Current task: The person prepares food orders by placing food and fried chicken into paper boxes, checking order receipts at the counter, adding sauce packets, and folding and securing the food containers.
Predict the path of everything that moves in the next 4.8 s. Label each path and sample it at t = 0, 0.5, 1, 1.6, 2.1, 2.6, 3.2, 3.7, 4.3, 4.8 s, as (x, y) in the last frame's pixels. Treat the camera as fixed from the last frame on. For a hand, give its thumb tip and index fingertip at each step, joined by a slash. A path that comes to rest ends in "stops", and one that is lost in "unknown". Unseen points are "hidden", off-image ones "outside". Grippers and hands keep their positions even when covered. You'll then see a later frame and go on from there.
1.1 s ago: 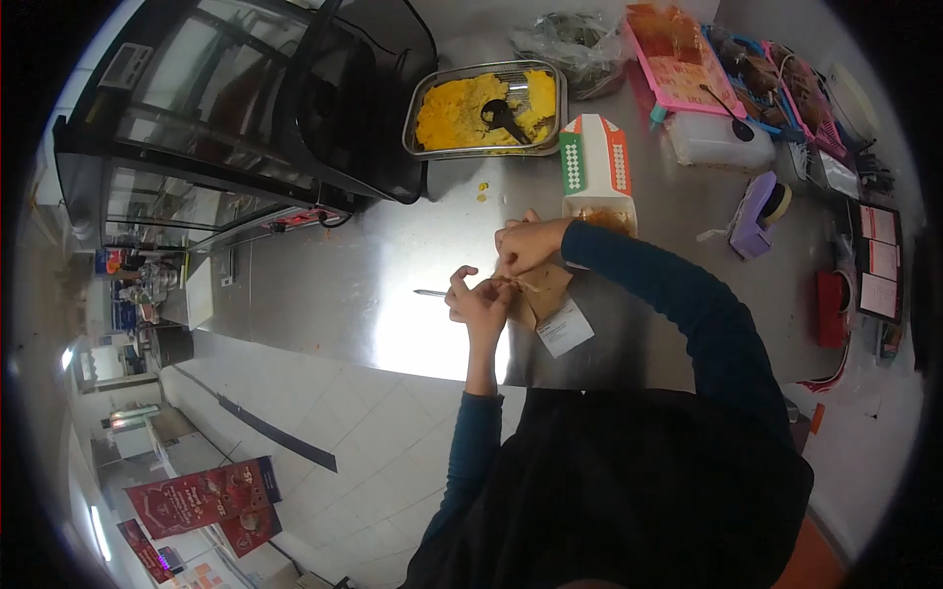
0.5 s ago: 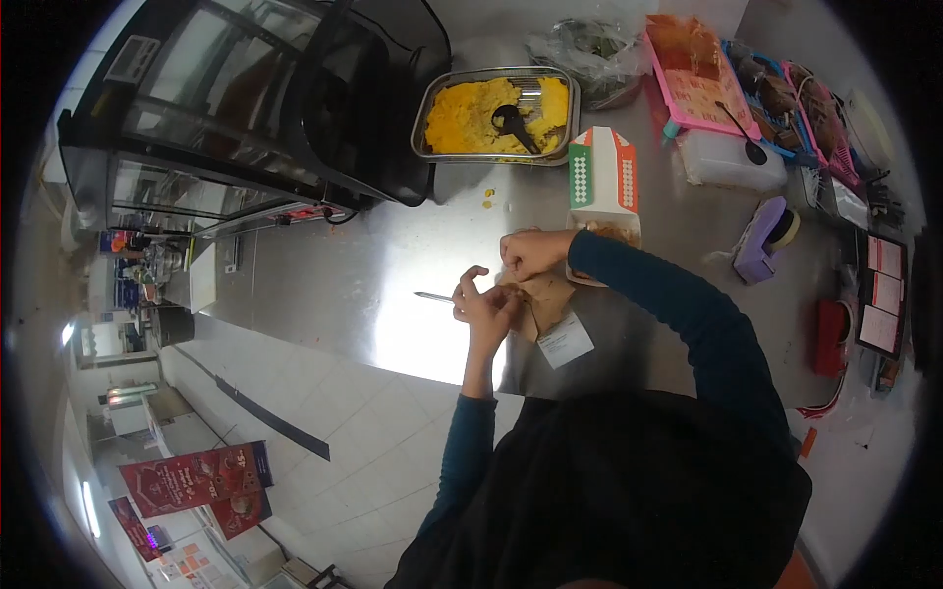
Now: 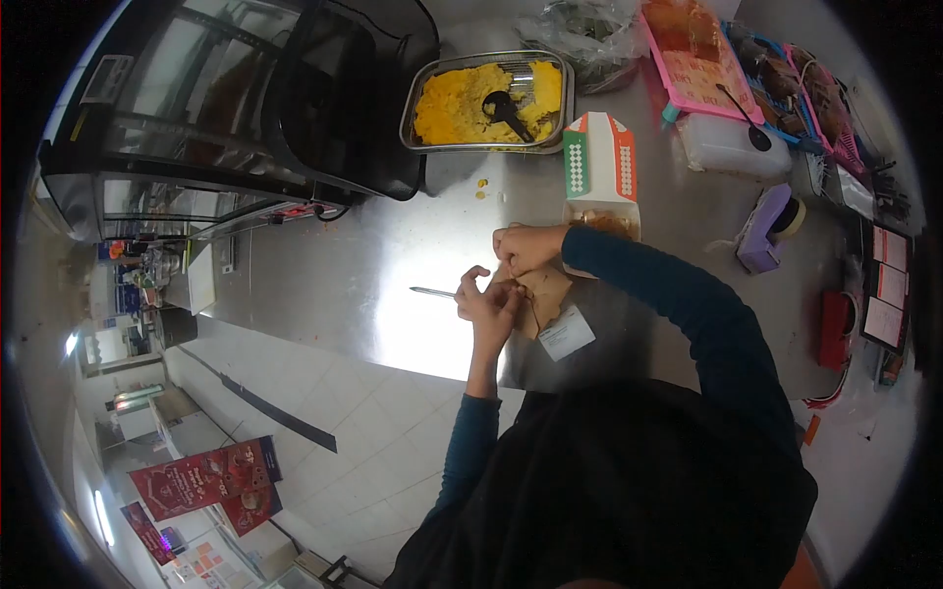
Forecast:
brown paper takeout box: (535, 296) (531, 297) (530, 297) (531, 297) (530, 298) (527, 294) (522, 292) (521, 297) stops
white, orange and green clamshell food box: (603, 200) (603, 200) (603, 200) (603, 200) (603, 200) (603, 200) (603, 200) (603, 200) (603, 214) (683, 264)
left hand: (519, 292)/(512, 290) (506, 295)/(502, 294) (511, 296)/(502, 293) (510, 293)/(501, 292) (513, 294)/(506, 291) (514, 294)/(508, 296) (514, 297)/(503, 290) (515, 292)/(492, 269) (519, 295)/(478, 283) (682, 225)/(653, 189)
right hand: (514, 273)/(513, 267) (514, 278)/(515, 272) (513, 279)/(515, 271) (513, 280)/(515, 273) (513, 280)/(515, 277) (512, 270)/(502, 259) (516, 263)/(508, 241) (514, 267)/(504, 241) (639, 255)/(653, 238) (708, 240)/(737, 218)

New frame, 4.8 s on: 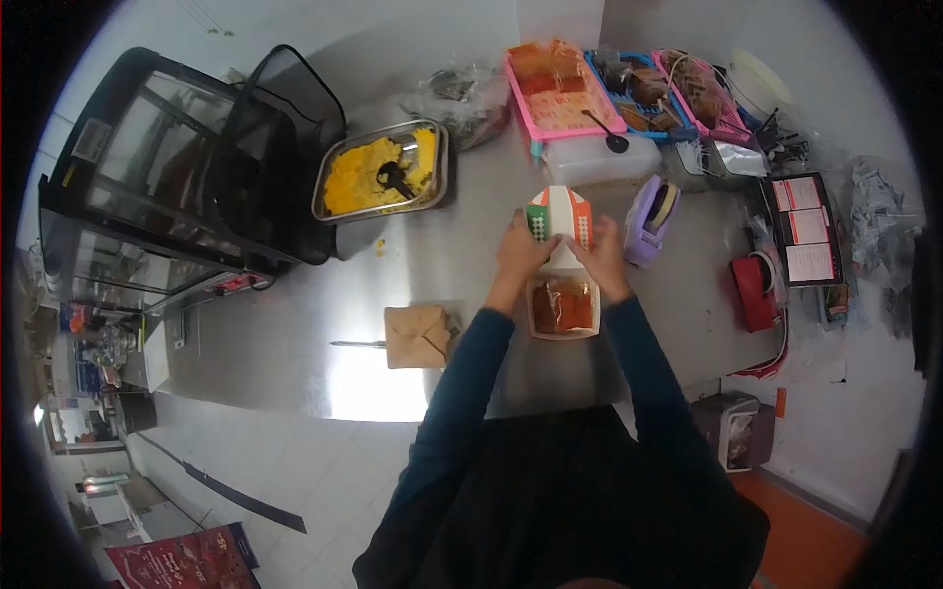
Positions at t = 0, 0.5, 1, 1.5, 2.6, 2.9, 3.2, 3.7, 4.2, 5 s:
white, orange and green clamshell food box: (563, 275) (569, 311) (566, 304) (571, 299) (695, 341) (611, 292) (443, 320) (423, 329) (487, 318) (527, 316)
white paper order receipt: (463, 366) (463, 366) (463, 366) (463, 366) (463, 366) (463, 366) (463, 366) (473, 365) (691, 380) (550, 316)
left hand: (546, 238)/(515, 215) (555, 329)/(542, 320) (584, 342)/(578, 309) (590, 334)/(594, 306) (627, 261)/(628, 265) (594, 318)/(559, 268) (433, 363)/(394, 332) (452, 364)/(421, 317) (651, 231)/(651, 240) (515, 299)/(496, 279)
right hand: (575, 245)/(601, 218) (592, 337)/(599, 304) (597, 319)/(610, 293) (604, 330)/(620, 298) (700, 368)/(728, 347) (616, 330)/(646, 291) (455, 367)/(461, 306) (489, 359)/(494, 315) (692, 391)/(711, 377) (565, 327)/(564, 302)

